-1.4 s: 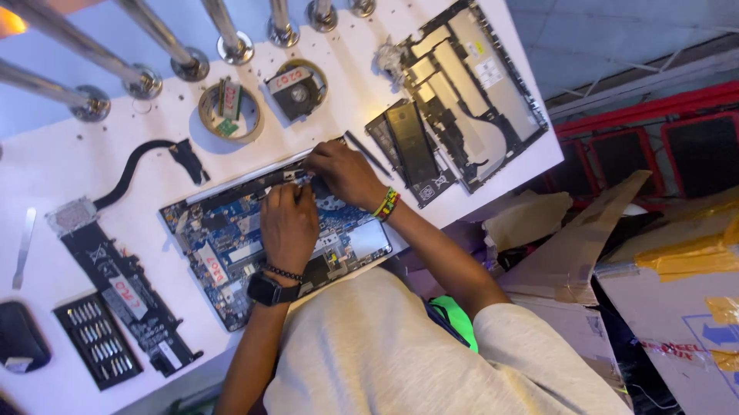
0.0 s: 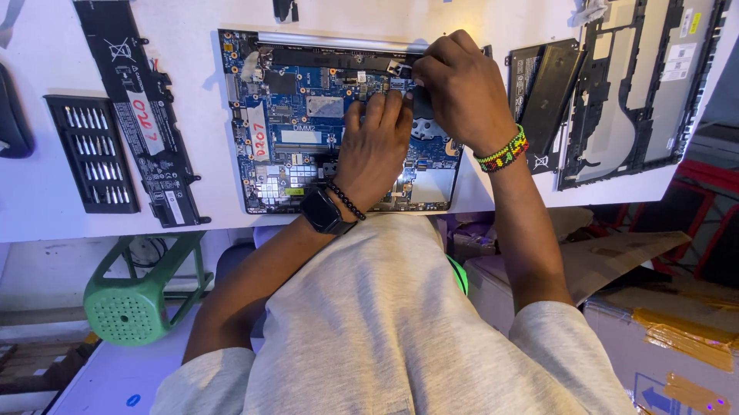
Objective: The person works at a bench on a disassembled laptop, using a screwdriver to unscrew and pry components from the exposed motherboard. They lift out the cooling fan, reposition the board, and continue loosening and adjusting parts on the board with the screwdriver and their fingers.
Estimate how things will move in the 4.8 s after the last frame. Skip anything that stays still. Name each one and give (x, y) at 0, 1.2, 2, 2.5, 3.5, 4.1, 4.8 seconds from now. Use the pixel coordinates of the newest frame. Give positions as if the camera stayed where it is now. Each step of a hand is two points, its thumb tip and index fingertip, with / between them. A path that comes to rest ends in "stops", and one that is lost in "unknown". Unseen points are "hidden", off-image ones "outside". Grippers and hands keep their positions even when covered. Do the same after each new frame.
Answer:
left hand: (396, 131)/(407, 100) (392, 127)/(402, 112) (390, 127)/(400, 117) (393, 127)/(405, 111) (390, 123)/(406, 99) (404, 118)/(404, 103) (411, 114)/(409, 97)
right hand: (430, 79)/(420, 73) (425, 76)/(422, 74) (423, 78)/(417, 74) (422, 79)/(412, 75) (430, 85)/(409, 84) (423, 87)/(418, 81) (426, 116)/(420, 100)

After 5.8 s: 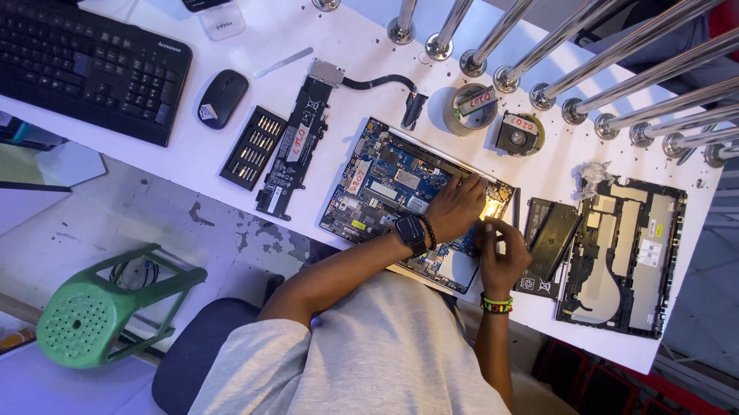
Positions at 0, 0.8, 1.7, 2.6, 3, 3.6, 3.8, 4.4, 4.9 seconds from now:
black cooling fan with white label: (517, 135) (517, 135) (517, 135) (517, 135) (517, 135) (528, 135) (519, 133) (563, 146) (491, 248)
left hand: (473, 206)/(479, 199) (452, 216)/(469, 196) (351, 219)/(371, 196) (365, 219)/(384, 202) (380, 218)/(401, 205) (392, 221)/(415, 206) (381, 217)/(399, 202) (395, 218)/(406, 203) (449, 249)/(462, 228)
right hand: (490, 224)/(488, 222) (512, 229)/(516, 222) (522, 227)/(534, 222) (493, 229)/(501, 225) (539, 224)/(545, 224) (502, 145)/(550, 135) (490, 142)/(541, 129) (538, 169)/(579, 142) (474, 274)/(497, 232)

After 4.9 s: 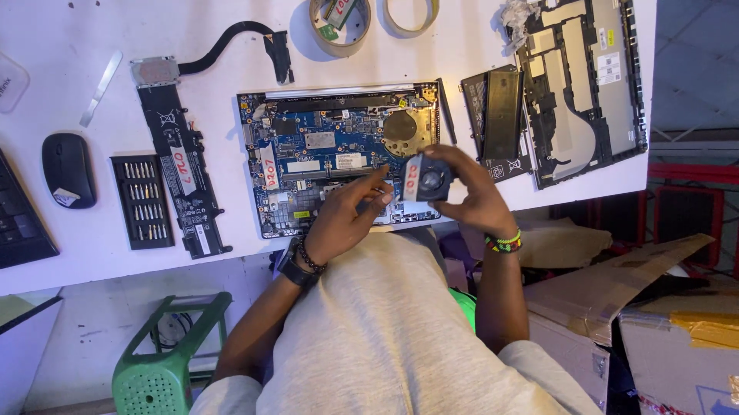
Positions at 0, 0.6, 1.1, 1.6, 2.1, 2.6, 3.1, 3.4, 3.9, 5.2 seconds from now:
black cooling fan with white label: (427, 179) (396, 172) (392, 151) (414, 140) (407, 136) (407, 136) (408, 136) (407, 136) (408, 134) (414, 138)
left hand: (388, 199)/(391, 170) (374, 187)/(370, 175) (366, 182)/(373, 171) (340, 190)/(343, 169) (339, 191)/(344, 172) (340, 189)/(345, 170) (338, 185)/(345, 168) (341, 184)/(350, 169) (395, 156)/(400, 132) (412, 160)/(417, 119)
right hand: (429, 206)/(428, 154) (399, 197)/(413, 137) (384, 186)/(389, 118) (427, 169)/(412, 122) (422, 161)/(409, 127) (416, 158)/(411, 127) (414, 157)/(411, 121) (416, 157)/(412, 121) (425, 142)/(421, 115) (428, 158)/(434, 116)

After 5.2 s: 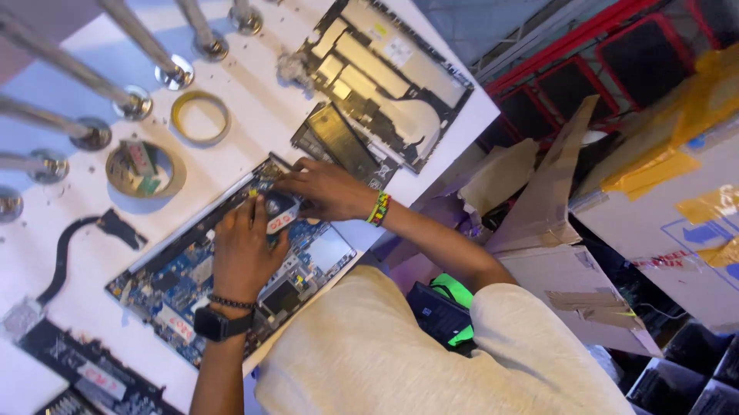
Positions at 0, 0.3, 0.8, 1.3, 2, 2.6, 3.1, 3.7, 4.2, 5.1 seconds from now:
black cooling fan with white label: (278, 209) (269, 215) (265, 214) (264, 215) (261, 217) (261, 217) (256, 219) (255, 222) stops
left hand: (284, 231)/(262, 199) (279, 237)/(253, 203) (278, 233)/(255, 209) (274, 232)/(255, 221) (271, 237)/(252, 208) (267, 242)/(254, 215) (215, 275)/(189, 254) (207, 319)/(182, 306) (215, 309)/(197, 294) (232, 268)/(219, 255)
right hand: (299, 219)/(273, 187) (293, 212)/(263, 192) (283, 212)/(274, 195) (281, 212)/(277, 201) (279, 220)/(271, 204) (277, 228)/(276, 208) (268, 241)/(240, 209) (260, 241)/(236, 213) (260, 244)/(237, 212) (254, 219)/(241, 219)

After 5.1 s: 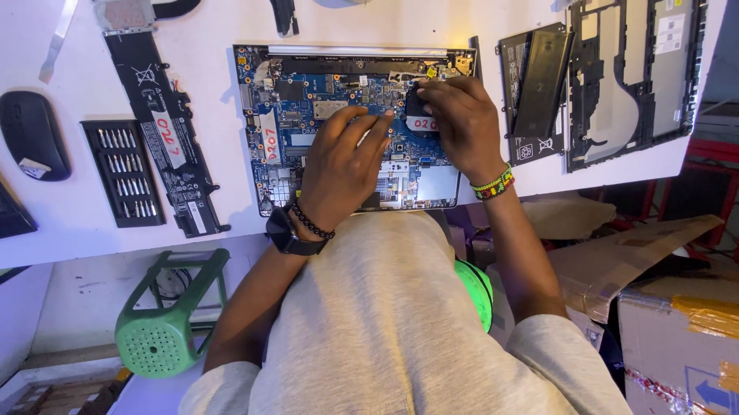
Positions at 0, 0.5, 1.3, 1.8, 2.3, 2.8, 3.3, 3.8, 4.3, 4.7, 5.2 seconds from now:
left hand: (387, 137)/(389, 114) (385, 123)/(388, 96) (375, 112)/(380, 91) (375, 85)/(392, 66) (392, 81)/(393, 78) (393, 82)/(390, 74) (397, 79)/(390, 73) (396, 79)/(399, 53) (398, 73)/(401, 59) (395, 95)/(395, 81) (407, 162)/(407, 150)
right hand: (432, 102)/(421, 92) (421, 104)/(421, 92) (403, 74)/(399, 74) (410, 76)/(406, 68) (411, 75)/(408, 72) (406, 83)/(404, 75) (406, 76)/(406, 71) (424, 80)/(416, 54) (427, 86)/(421, 64) (417, 104)/(426, 82) (415, 143)/(424, 119)

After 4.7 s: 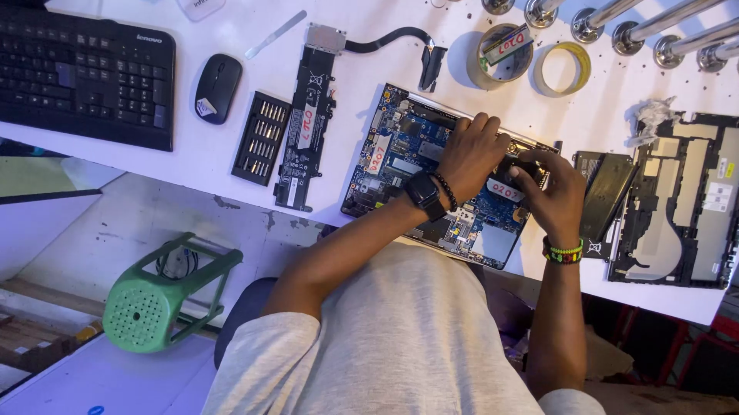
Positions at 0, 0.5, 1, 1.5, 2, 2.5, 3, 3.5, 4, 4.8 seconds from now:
slim black screwdriver: (558, 148) (558, 148) (558, 148) (558, 148) (569, 166) (570, 186) (534, 174) (529, 170) (517, 165) (518, 176)
left hand: (491, 159)/(498, 147) (481, 212)/(484, 203) (448, 208)/(447, 197) (458, 212)/(457, 203) (486, 223)/(487, 213) (483, 208)/(493, 201) (487, 193)/(499, 143) (488, 194)/(498, 139) (463, 174)/(503, 127) (512, 173)/(530, 173)
right hand: (511, 168)/(522, 155) (496, 198)/(509, 182) (502, 202)/(512, 178) (576, 206)/(578, 207) (549, 191)/(570, 171) (525, 189)/(541, 183) (511, 174)/(514, 172) (507, 169)/(510, 169) (503, 171)/(500, 169) (503, 186)/(505, 186)

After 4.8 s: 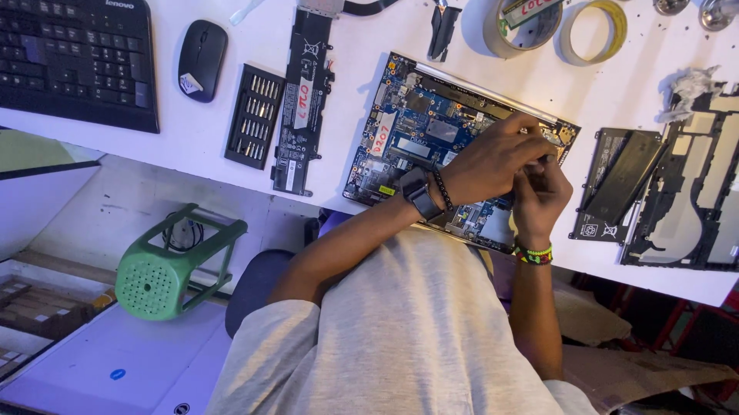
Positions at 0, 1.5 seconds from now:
right hand: (519, 169)/(521, 169) (518, 153)/(530, 166)

